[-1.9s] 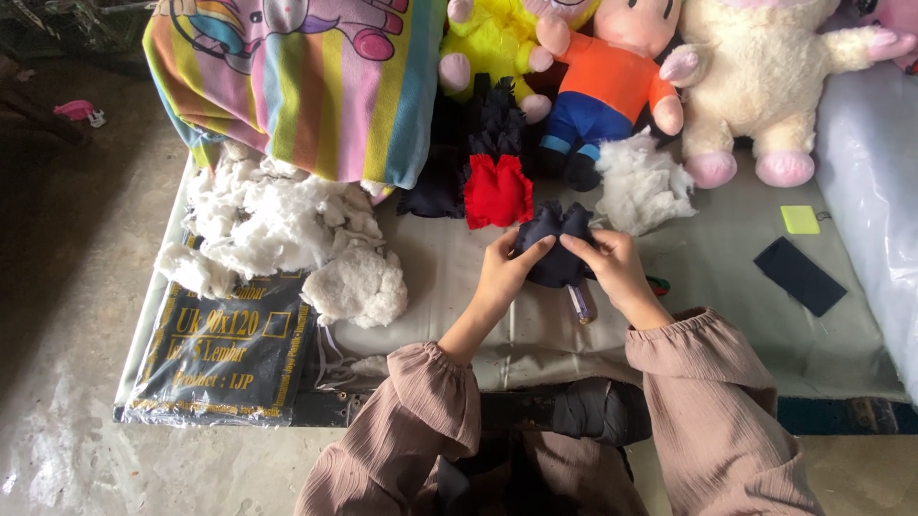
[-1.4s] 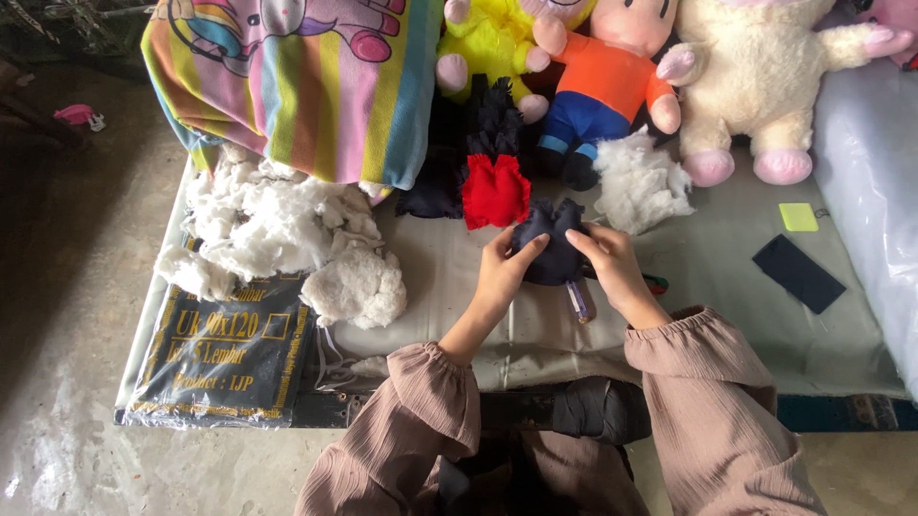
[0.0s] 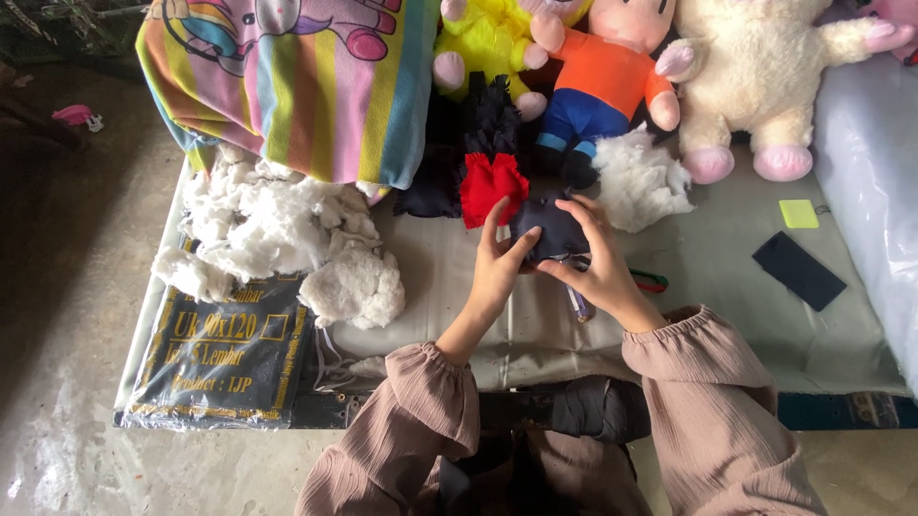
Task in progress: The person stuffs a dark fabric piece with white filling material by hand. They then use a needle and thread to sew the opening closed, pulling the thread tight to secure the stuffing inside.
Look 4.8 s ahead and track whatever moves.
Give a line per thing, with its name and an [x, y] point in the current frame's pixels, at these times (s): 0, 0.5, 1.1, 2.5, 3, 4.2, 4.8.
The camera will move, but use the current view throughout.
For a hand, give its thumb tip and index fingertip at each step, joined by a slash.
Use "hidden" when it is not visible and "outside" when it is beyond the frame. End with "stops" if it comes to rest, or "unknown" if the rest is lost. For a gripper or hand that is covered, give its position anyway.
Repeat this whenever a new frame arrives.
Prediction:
dark stuffed fabric piece: [551, 229] [559, 213] [559, 209] [539, 215] [434, 183] [439, 137] hidden
left hand: [537, 230]/[506, 202] [479, 218]/[458, 174] [447, 203]/[436, 188] [538, 239]/[520, 218] [449, 210]/[405, 172] [436, 154]/[415, 156] [476, 115]/[483, 65]
right hand: [538, 261]/[557, 198] [566, 230]/[567, 208] [567, 231]/[564, 207] [554, 243]/[554, 223] [551, 243]/[571, 194] [541, 248]/[556, 198] [536, 258]/[531, 216]

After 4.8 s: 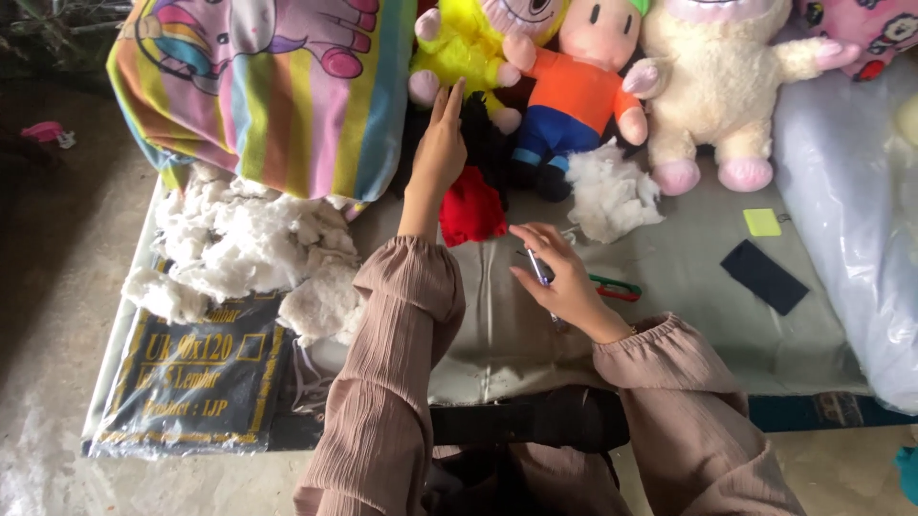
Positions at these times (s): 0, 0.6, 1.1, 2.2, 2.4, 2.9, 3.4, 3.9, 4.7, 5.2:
red fabric piece: [472, 209] [472, 209] [472, 209] [472, 209] [472, 209] [472, 209] [460, 196] [430, 185] [406, 187] [406, 187]
dark fabric pouch with white filling: hidden hidden [477, 93] [545, 224] [546, 220] [546, 242] [542, 238] [544, 233] [539, 240] [537, 242]
left hand: [454, 130]/[460, 81] [476, 131]/[473, 126] [478, 94]/[463, 90] [531, 237]/[523, 234] [530, 233]/[524, 231] [541, 254]/[526, 252] [494, 206]/[476, 199] [443, 207]/[419, 189] [426, 202]/[382, 197] [466, 205]/[450, 169]
right hand: [514, 271]/[509, 230] [510, 276]/[506, 235] [510, 273]/[508, 227] [559, 231]/[561, 242] [554, 239]/[560, 239] [556, 223]/[564, 247] [549, 230]/[557, 243] [555, 228]/[558, 227] [543, 232]/[553, 244] [542, 233]/[551, 245]

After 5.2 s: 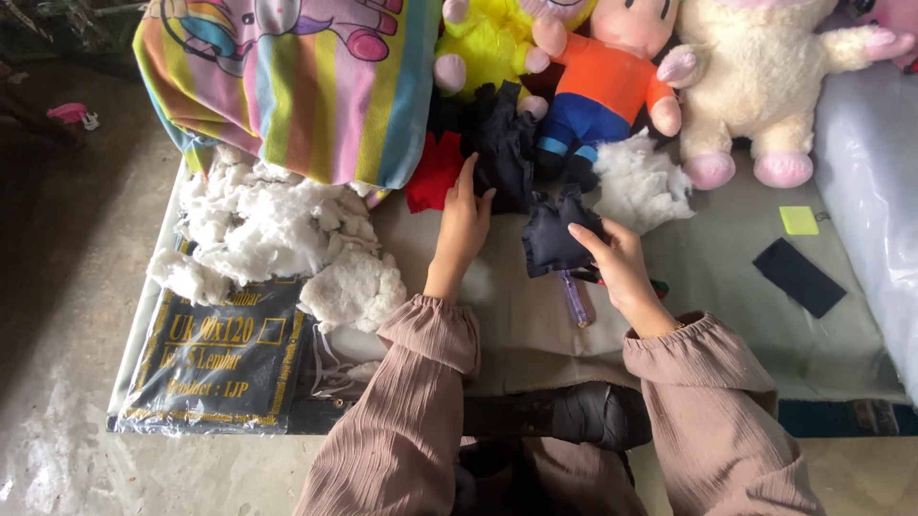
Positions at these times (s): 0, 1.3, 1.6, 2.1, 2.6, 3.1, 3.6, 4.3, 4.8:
dark fabric pouch with white filling: [559, 234] [565, 231] [564, 232] [556, 241] [546, 244] [537, 248] stops
stack of dark fabric pieces: [505, 146] [505, 146] [514, 133] [499, 126] [499, 126] [499, 126] [499, 126] [502, 112] [500, 120]
left hand: [488, 194]/[474, 157] [508, 160]/[495, 92] [511, 159]/[501, 122] [548, 190]/[542, 193] [486, 199]/[453, 153] [544, 216]/[531, 192] [507, 166]/[488, 105] [519, 105]/[500, 116] [489, 114]/[497, 87]
right hand: [565, 225]/[574, 238] [580, 228]/[576, 227] [571, 229]/[575, 230] [566, 230]/[570, 214] [556, 237]/[560, 229] [548, 248]/[550, 238] [548, 245]/[549, 236] [549, 248]/[547, 231] [551, 251]/[550, 240]

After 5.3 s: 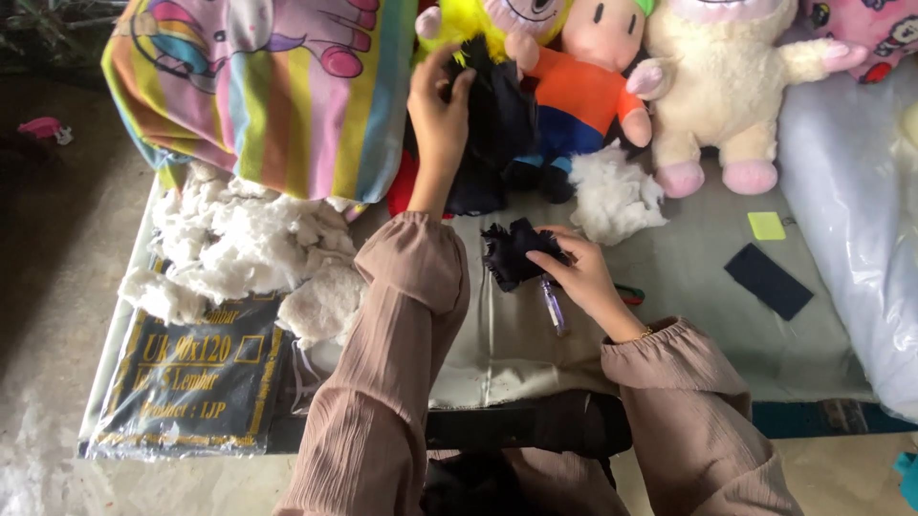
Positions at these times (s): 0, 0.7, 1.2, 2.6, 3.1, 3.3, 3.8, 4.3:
dark fabric pouch with white filling: [518, 252] [526, 272] [512, 288] [531, 268] stops
stack of dark fabric pieces: [498, 107] [535, 216] [565, 210] [539, 214] [566, 221] [571, 222] [537, 216] [512, 202]
left hand: [473, 77]/[458, 48] [516, 199]/[519, 200] [533, 294]/[517, 206] [507, 217]/[527, 211] [503, 215]/[488, 204] [505, 219]/[496, 194] [502, 232]/[525, 200] [527, 230]/[501, 196]
right hand: [532, 258]/[530, 247] [563, 236]/[553, 225] [594, 211]/[579, 204] [546, 239]/[553, 214] [560, 236]/[575, 217] [561, 235]/[584, 205] [557, 253]/[559, 226] [536, 245]/[554, 206]

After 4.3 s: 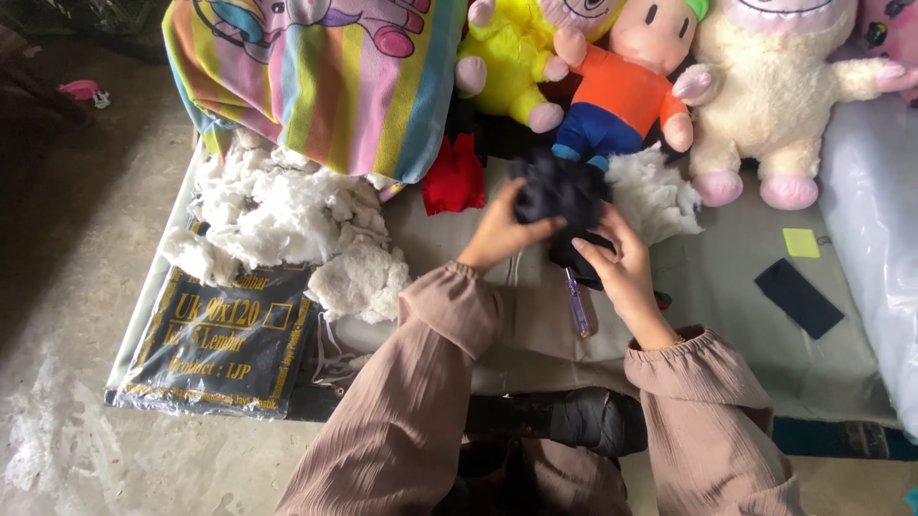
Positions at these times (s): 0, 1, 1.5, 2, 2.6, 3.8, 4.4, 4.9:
dark fabric pouch with white filling: [578, 255] [578, 255] [578, 255] [578, 255] [578, 255] [597, 225] [596, 222] [588, 235]
stack of dark fabric pieces: [558, 193] [542, 141] [541, 143] [523, 155] stops
left hand: [565, 225]/[541, 190] [534, 164]/[520, 108] [531, 153]/[517, 100] [558, 163]/[524, 120] [547, 207]/[544, 144] [579, 233]/[569, 227] [554, 213]/[553, 206] [582, 236]/[576, 229]
right hand: [571, 242]/[593, 204] [587, 234]/[607, 199] [588, 236]/[609, 199] [589, 236]/[611, 199] [588, 238]/[614, 199] [611, 217]/[609, 222] [612, 226]/[613, 226] [583, 238]/[585, 204]

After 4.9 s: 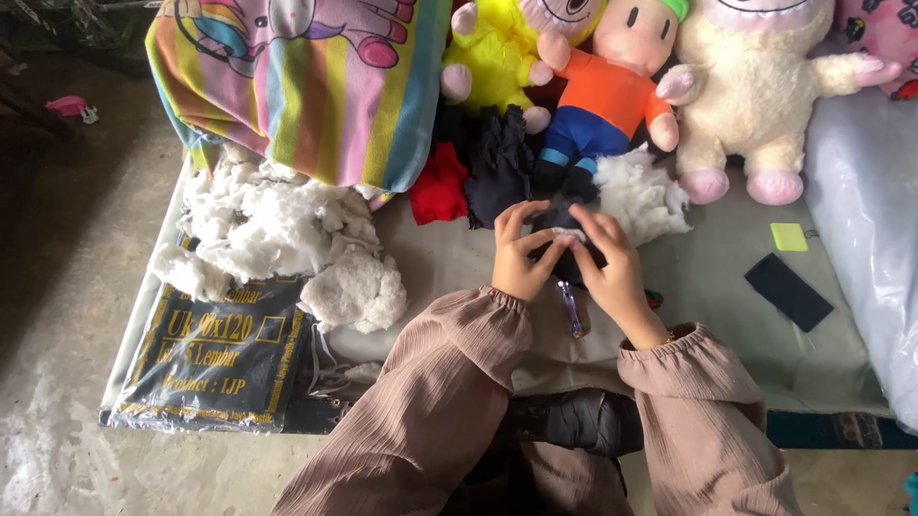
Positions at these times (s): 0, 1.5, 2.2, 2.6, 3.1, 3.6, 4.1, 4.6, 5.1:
dark fabric pouch with white filling: [565, 238] [571, 246] [566, 241] [562, 241] [561, 239] [557, 241] [558, 239] [568, 218] [562, 221]
left hand: [569, 239]/[563, 232] [563, 234]/[555, 207] [559, 228]/[552, 207] [555, 226]/[549, 205] [553, 222]/[546, 203] [551, 222]/[546, 204] [538, 217]/[535, 203] [566, 227]/[546, 210] [556, 223]/[516, 196]
right hand: [571, 240]/[570, 206] [610, 232]/[600, 227] [601, 231]/[593, 228] [588, 236]/[587, 232] [585, 237]/[587, 229] [582, 242]/[582, 239] [587, 236]/[589, 233] [603, 225]/[595, 229] [603, 244]/[591, 234]

